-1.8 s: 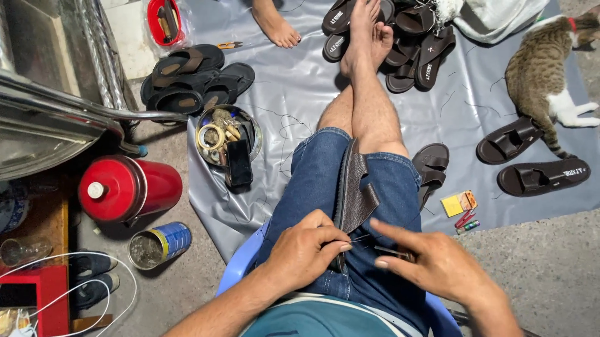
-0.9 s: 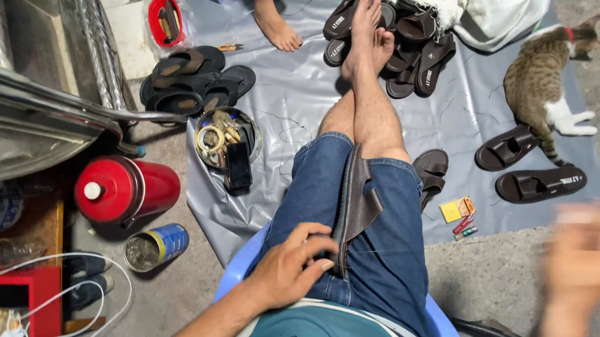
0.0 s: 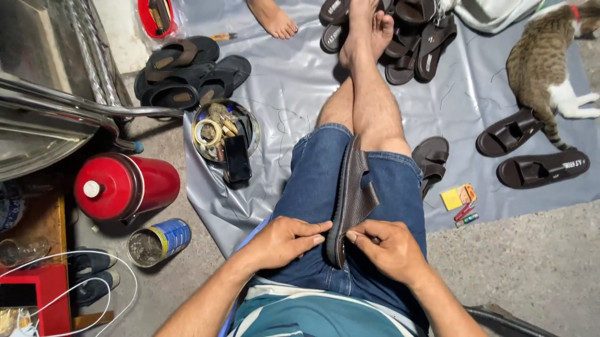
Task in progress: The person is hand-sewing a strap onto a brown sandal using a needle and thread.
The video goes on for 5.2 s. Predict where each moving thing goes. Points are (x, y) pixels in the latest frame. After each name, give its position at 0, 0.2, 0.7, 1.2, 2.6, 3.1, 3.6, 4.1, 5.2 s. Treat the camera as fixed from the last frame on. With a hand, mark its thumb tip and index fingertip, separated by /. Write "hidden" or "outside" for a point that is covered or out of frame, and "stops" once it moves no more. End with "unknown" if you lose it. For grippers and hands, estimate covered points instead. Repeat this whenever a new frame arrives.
sewing awl needle: (373, 240) (385, 253) (362, 238) (359, 239) hidden hidden hidden hidden hidden
thin sewing thread: hidden hidden hidden hidden (312, 255) hidden hidden hidden (399, 248)
left hand: (320, 239)/(331, 226) (303, 228)/(316, 232) (335, 253)/(342, 213) (340, 255)/(347, 216) (290, 262)/(293, 266) (296, 273)/(302, 270) (329, 249)/(332, 236) (349, 268)/(356, 231) (331, 265)/(337, 263)
right hand: (351, 235)/(350, 239) (363, 260)/(354, 245) (377, 247)/(349, 234) (379, 247)/(349, 233) (357, 255)/(344, 241) (353, 260)/(341, 243) (351, 257)/(344, 241) (406, 273)/(371, 237) (567, 215)/(551, 206)

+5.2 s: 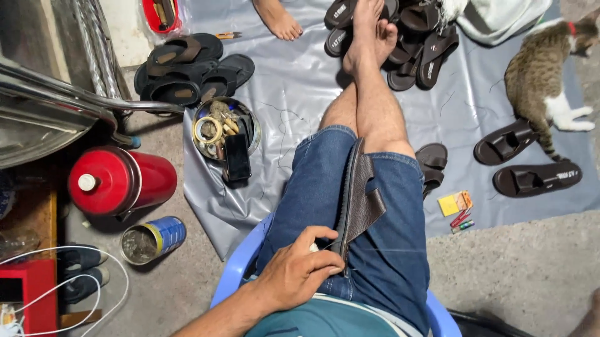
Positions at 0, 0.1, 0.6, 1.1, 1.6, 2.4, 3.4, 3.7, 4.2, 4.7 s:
brown sandal: (357, 202) (357, 199) (355, 201) (355, 205) (361, 227) (362, 211) (360, 215) (360, 216) (362, 212) (357, 217)
sewing awl needle: hidden hidden hidden (376, 249) hidden hidden hidden hidden (385, 266) hidden
thin sewing thread: (398, 250) hidden hidden hidden hidden hidden (319, 273) (335, 257) (368, 263) (366, 264)
left hand: (334, 264)/(339, 262) (330, 262)/(336, 251) (302, 284)/(313, 278) (312, 249)/(329, 235) (327, 278)/(330, 256) (343, 277)/(350, 238) (308, 285)/(312, 283) (326, 263)/(328, 249) (347, 279)/(357, 247) (339, 273)/(342, 270)

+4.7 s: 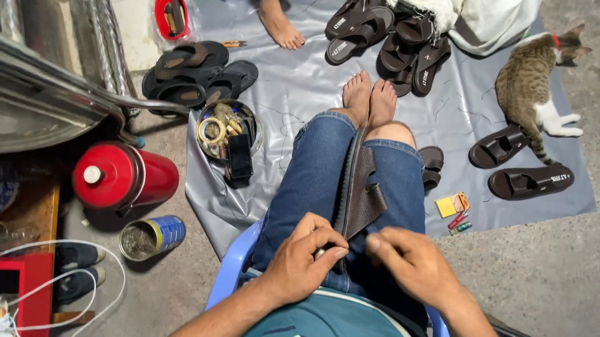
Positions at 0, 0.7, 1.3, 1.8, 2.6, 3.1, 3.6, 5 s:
left hand: (341, 249)/(345, 246) (320, 249)/(328, 229) (332, 259)/(331, 219) (261, 188)/(258, 187) (340, 257)/(338, 240) (340, 257)/(343, 240) (311, 250)/(315, 242) (356, 242)/(360, 236)
right hand: (363, 247)/(365, 257) (399, 252)/(392, 241) (357, 234)/(354, 231) (384, 255)/(358, 232) (381, 251)/(351, 231) (373, 247)/(350, 227) (364, 247)/(351, 230) (363, 245)/(362, 238)

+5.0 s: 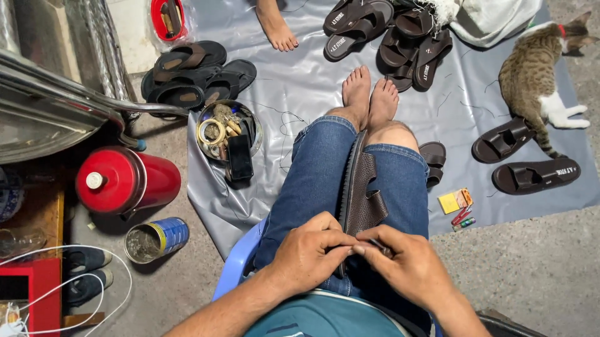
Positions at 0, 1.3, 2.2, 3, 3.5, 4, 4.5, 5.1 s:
sewing awl needle: (381, 247) hidden (370, 234) hidden hidden hidden hidden (401, 246)
left hand: (353, 247)/(357, 241) (320, 247)/(326, 229) (273, 203)/(286, 211) (343, 260)/(341, 238) (340, 257)/(343, 237) (308, 244)/(313, 241) (329, 244)/(349, 226) (355, 240)/(358, 234)
right hand: (360, 250)/(360, 242) (395, 253)/(390, 240) (371, 254)/(360, 228) (377, 254)/(353, 230) (367, 245)/(349, 227) (362, 248)/(348, 230) (363, 250)/(348, 229) (386, 258)/(376, 221)

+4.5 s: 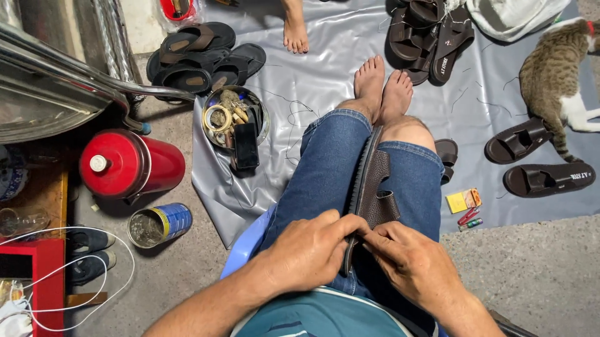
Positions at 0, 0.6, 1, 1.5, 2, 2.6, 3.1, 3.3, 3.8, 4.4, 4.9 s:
brown sandal: (369, 197) (371, 200) (369, 200) (369, 200) (371, 200) (371, 202) (369, 200) (372, 205) (366, 197) (361, 205) (354, 224)
sewing awl needle: hidden (414, 250) (404, 233) (416, 230) (398, 243) (400, 255) (385, 256) (391, 247) (383, 242) hidden hidden
thin sewing thread: hidden (378, 245) (369, 234) (375, 226) (361, 229) (361, 253) hidden hidden hidden hidden hidden
left hand: (338, 245)/(360, 227) (366, 242)/(369, 235) (363, 239)/(365, 232) (362, 241)/(366, 228) (356, 234)/(358, 228) (347, 256)/(349, 250) (325, 248)/(334, 233) (324, 270)/(332, 279) (332, 241)/(347, 225) (353, 235)/(340, 189) (341, 235)/(337, 185)
right hand: (373, 252)/(359, 230) (397, 261)/(388, 222) (376, 232)/(375, 205) (385, 223)/(380, 220) (377, 235)/(371, 223) (385, 256)/(387, 260) (382, 256)/(381, 231) (378, 245)/(376, 237) (366, 236)/(368, 230) (381, 232)/(380, 192) (394, 241)/(390, 221)

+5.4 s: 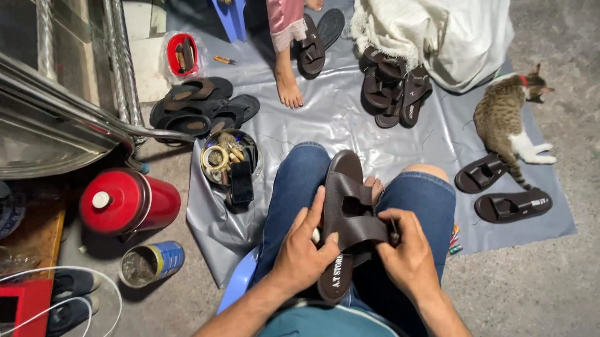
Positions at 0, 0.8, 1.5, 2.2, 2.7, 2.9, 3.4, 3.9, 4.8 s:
sewing awl needle: (394, 232) (369, 257) (359, 263) hidden hidden hidden hidden hidden (375, 261)
left hand: (332, 241)/(321, 190) (341, 255)/(332, 209) (344, 285)/(342, 261) (339, 281)/(337, 261) (338, 276)/(342, 263) (337, 277)/(341, 265) (311, 277)/(316, 267) (317, 270)/(319, 269) (355, 272)/(360, 244)
right hand: (381, 247)/(382, 217) (351, 250)/(355, 224) (373, 275)/(351, 251) (375, 269)/(347, 250) (369, 273)/(348, 250) (370, 269)/(346, 251) (364, 275)/(346, 254) (366, 274)/(346, 252) (410, 281)/(377, 249)

